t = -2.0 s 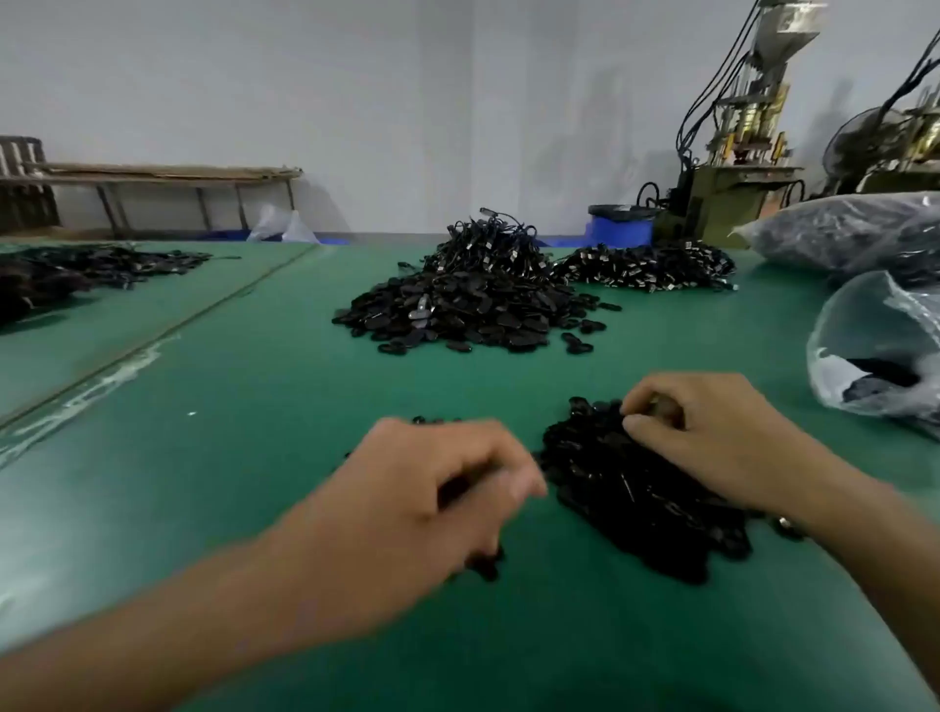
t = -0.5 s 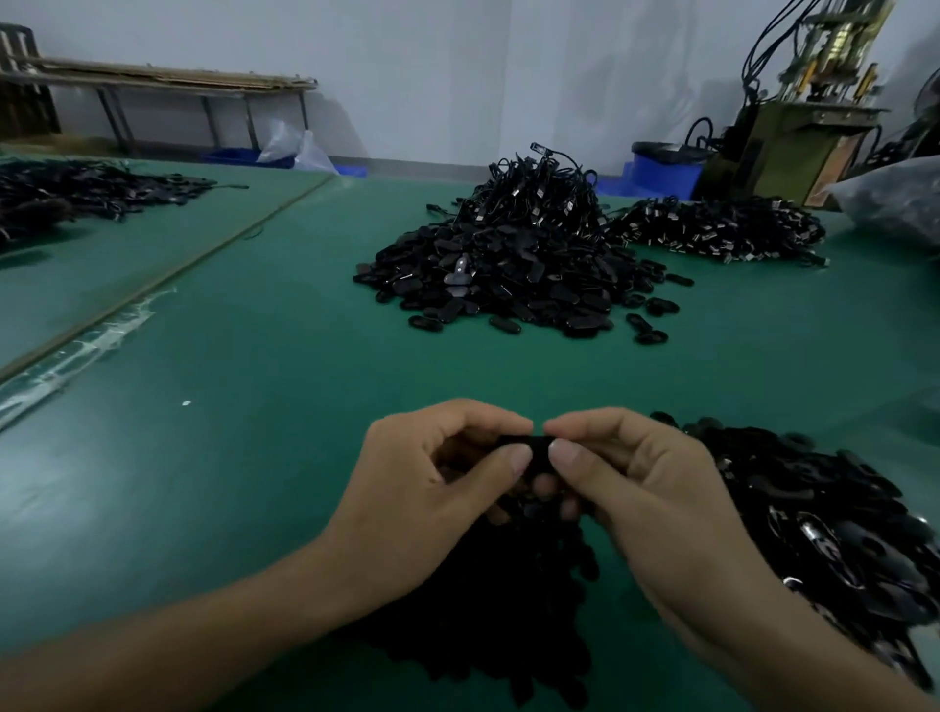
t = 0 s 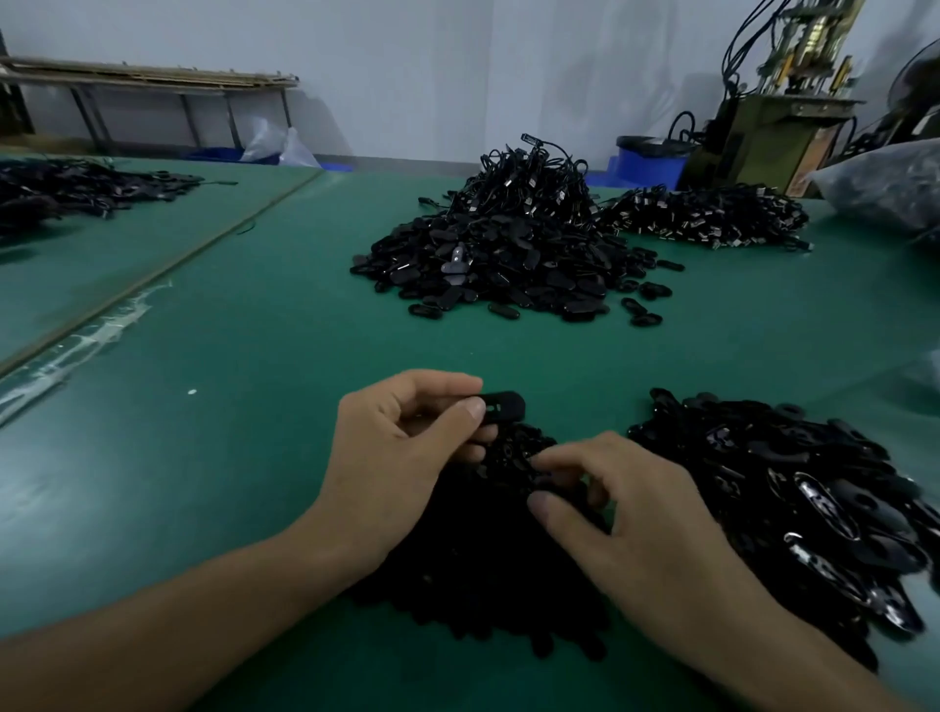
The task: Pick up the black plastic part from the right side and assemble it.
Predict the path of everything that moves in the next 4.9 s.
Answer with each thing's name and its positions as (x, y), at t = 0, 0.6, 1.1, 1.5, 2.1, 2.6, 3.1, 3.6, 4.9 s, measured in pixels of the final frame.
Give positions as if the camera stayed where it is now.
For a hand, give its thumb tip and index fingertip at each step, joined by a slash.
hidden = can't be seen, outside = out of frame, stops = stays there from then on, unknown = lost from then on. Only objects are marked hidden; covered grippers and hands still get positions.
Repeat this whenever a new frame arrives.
black oval plastic shell: (496, 408) (504, 424) (495, 419) (499, 420) (505, 415) (520, 441) (524, 440) (532, 457) (523, 450)
left hand: (478, 403)/(484, 389) (492, 419)/(492, 406) (487, 419)/(484, 401) (492, 423)/(491, 399) (506, 424)/(514, 371) (532, 457)/(551, 421) (530, 447)/(533, 407) (537, 475)/(545, 441) (532, 465)/(542, 436)
right hand: (530, 498)/(523, 465) (529, 511)/(515, 487) (529, 502)/(513, 484) (545, 457)/(530, 477) (565, 458)/(552, 440) (569, 462)/(558, 447) (545, 467)/(544, 455) (543, 474)/(545, 462) (548, 467)/(542, 438)

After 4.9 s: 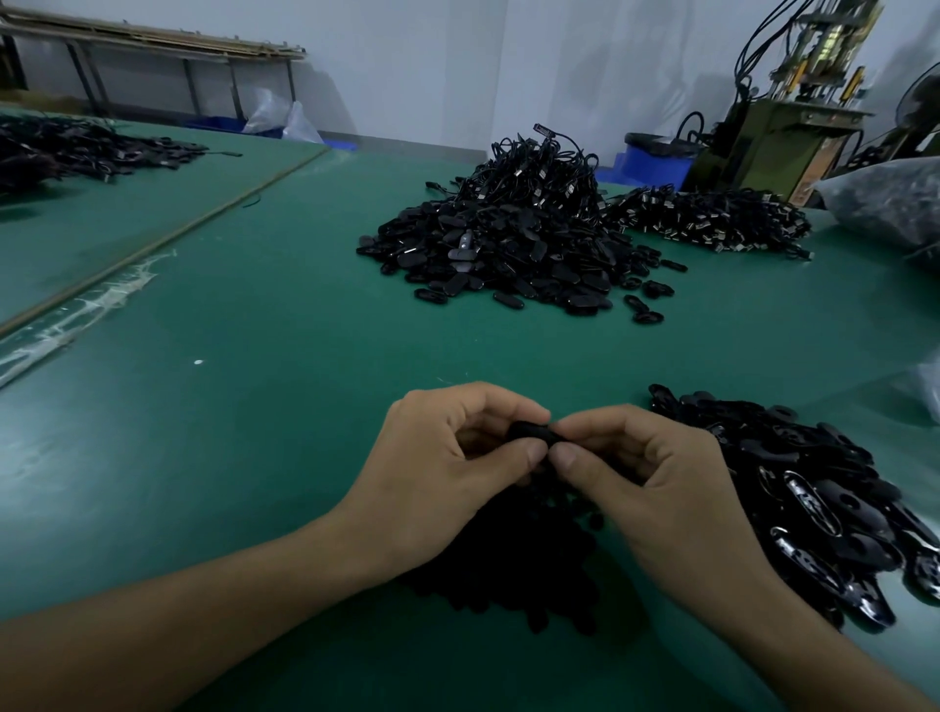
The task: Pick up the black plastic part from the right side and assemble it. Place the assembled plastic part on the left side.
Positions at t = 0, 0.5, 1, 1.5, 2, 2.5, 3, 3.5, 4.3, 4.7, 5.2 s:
black oval plastic shell: (533, 433) (533, 442) (532, 442) (456, 346) (405, 350) stops
black oval plastic shell: hidden hidden hidden hidden hidden (584, 400) (526, 403) (497, 381) (501, 392) (524, 406) (536, 418)
left hand: (536, 450)/(548, 422) (537, 454)/(549, 427) (537, 452)/(550, 434) (455, 342)/(456, 332) (408, 348)/(391, 328) (541, 390)/(540, 377) (509, 400)/(515, 388) (492, 385)/(487, 363) (514, 397)/(510, 372) (517, 407)/(504, 384) (531, 427)/(528, 409)
right hand: (552, 453)/(548, 424) (546, 461)/(550, 439) (547, 456)/(546, 435) (645, 423)/(649, 408) (692, 425)/(679, 430) (613, 398)/(594, 390) (567, 452)/(557, 436) (566, 480)/(535, 466) (572, 434)/(544, 429) (572, 442)/(578, 420) (558, 438)/(566, 420)

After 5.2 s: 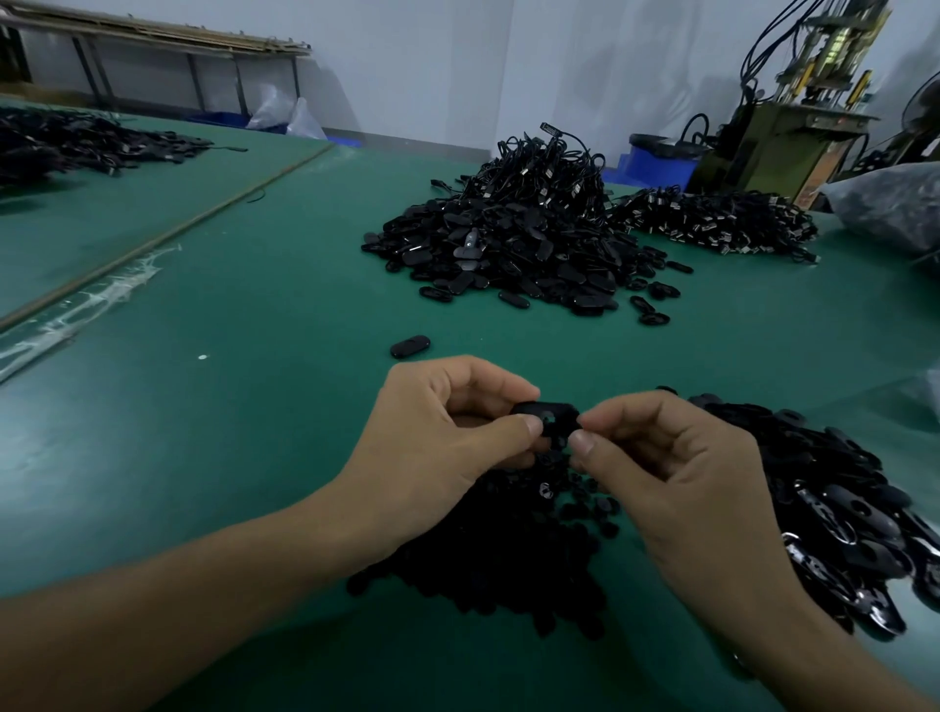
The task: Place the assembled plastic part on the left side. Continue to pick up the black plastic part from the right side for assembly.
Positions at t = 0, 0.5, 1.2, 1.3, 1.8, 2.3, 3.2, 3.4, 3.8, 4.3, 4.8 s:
black oval plastic shell: (545, 418) (553, 430) (544, 434) (543, 434) (549, 428) (545, 440) (445, 341) (414, 338) (411, 344) stops
black oval plastic shell: hidden hidden hidden hidden hidden hidden hidden hidden hidden (595, 441) (560, 420)
left hand: (539, 428)/(537, 410) (556, 451)/(559, 425) (550, 449)/(554, 430) (547, 451)/(553, 430) (548, 439)/(556, 399) (541, 450)/(543, 426) (439, 349)/(444, 324) (408, 338)/(404, 315) (419, 344)/(403, 321) (576, 405)/(560, 437) (542, 412)/(546, 407)
right hand: (567, 439)/(575, 421) (566, 442)/(564, 437) (556, 448)/(552, 422) (558, 449)/(553, 421) (552, 440)/(551, 408) (557, 457)/(552, 445) (625, 429)/(614, 396) (637, 426)/(639, 420) (640, 411)/(627, 400) (557, 444)/(534, 406) (591, 440)/(564, 415)

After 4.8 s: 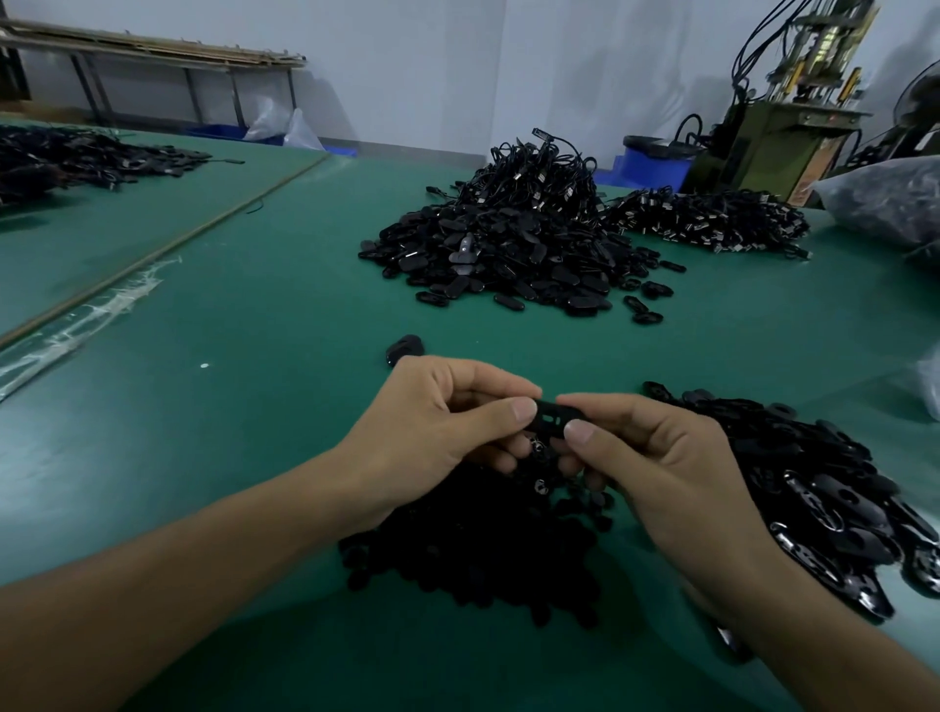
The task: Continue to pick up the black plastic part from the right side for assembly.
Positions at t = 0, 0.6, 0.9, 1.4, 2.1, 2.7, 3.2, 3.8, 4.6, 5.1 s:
black oval plastic shell: (551, 417) (545, 405) (493, 363) (502, 382) (503, 389) (528, 404) (529, 402) (538, 415) stops
left hand: (533, 410)/(538, 405) (544, 427)/(538, 438) (482, 382)/(486, 393) (488, 394)/(502, 388) (483, 382)/(508, 367) (516, 407)/(535, 393) (518, 407)/(526, 393) (529, 409)/(551, 379) (538, 436)/(559, 393) (545, 440)/(566, 401)
right hand: (580, 436)/(555, 412) (543, 434)/(554, 415) (551, 483)/(557, 487) (548, 478)/(556, 492) (552, 508)/(545, 505) (557, 436)/(553, 430) (576, 435)/(574, 408) (569, 428)/(551, 410) (558, 434)/(559, 426) (557, 435)/(557, 428)

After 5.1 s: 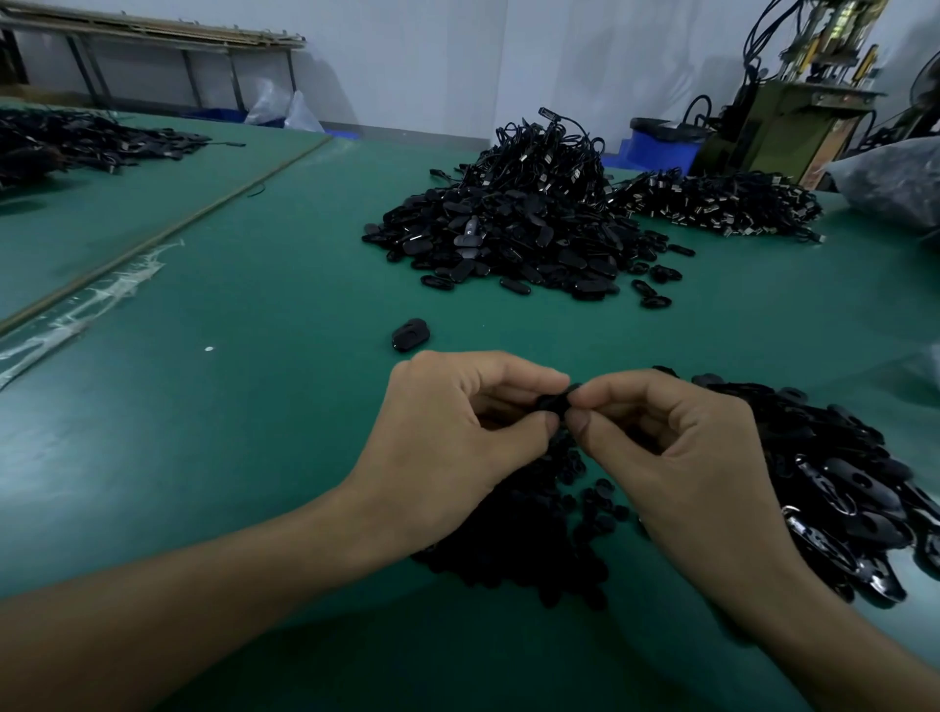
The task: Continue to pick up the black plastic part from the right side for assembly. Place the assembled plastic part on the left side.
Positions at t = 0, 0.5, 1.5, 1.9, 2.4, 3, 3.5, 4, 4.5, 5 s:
black oval plastic shell: (554, 401) (542, 405) (552, 432) (553, 435) (553, 443) (389, 323) (404, 328) stops
black oval plastic shell: hidden hidden hidden hidden hidden hidden hidden (561, 407) (560, 418) (554, 383)
left hand: (556, 421)/(577, 382) (543, 415)/(563, 395) (545, 444)/(549, 406) (547, 454)/(553, 417) (543, 455)/(545, 417) (408, 319)/(396, 310) (404, 320)/(394, 310) (550, 416)/(555, 410) (539, 412)/(537, 408) (552, 409)/(551, 417)
right hand: (567, 417)/(568, 409) (553, 431)/(541, 411) (555, 442)/(560, 441) (555, 446)/(559, 441) (550, 448)/(549, 427) (652, 421)/(653, 416) (677, 402)/(666, 411) (583, 420)/(562, 385) (578, 417)/(557, 402) (557, 429)/(577, 391)

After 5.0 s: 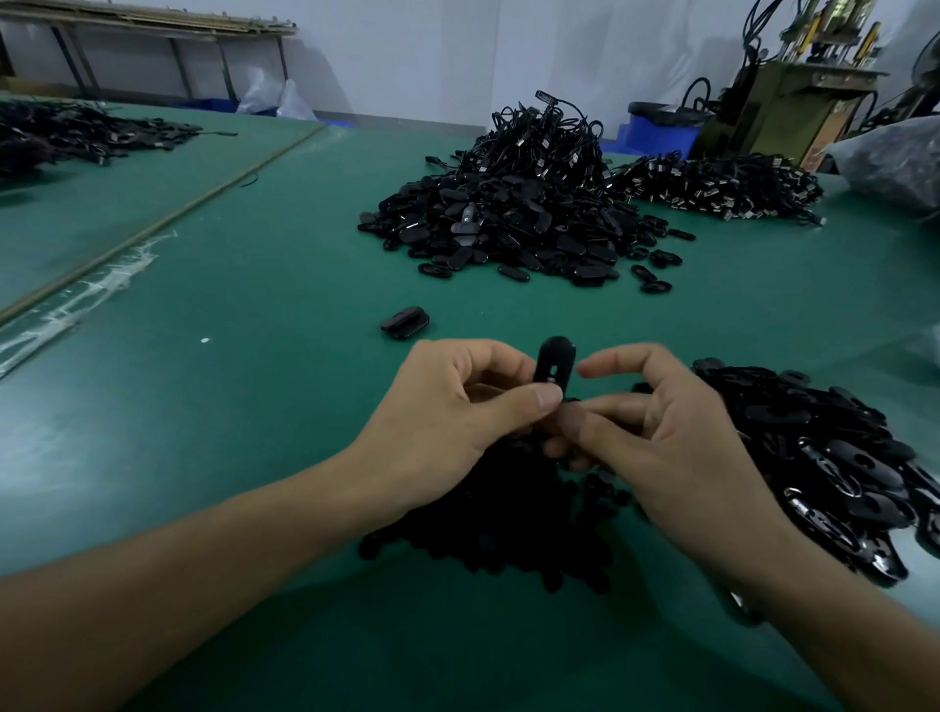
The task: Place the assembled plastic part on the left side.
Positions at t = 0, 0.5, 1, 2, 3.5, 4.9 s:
black oval plastic shell: (554, 367) (515, 341) (536, 366) (558, 378) (562, 396) (552, 404)
left hand: (552, 394)/(552, 401) (504, 354)/(514, 355) (526, 382)/(547, 358) (544, 390)/(552, 367) (558, 412)/(570, 389) (551, 419)/(556, 395)
right hand: (557, 414)/(577, 376) (536, 458)/(536, 457) (570, 398)/(559, 374) (589, 397)/(578, 366) (565, 409)/(580, 404) (561, 417)/(566, 403)

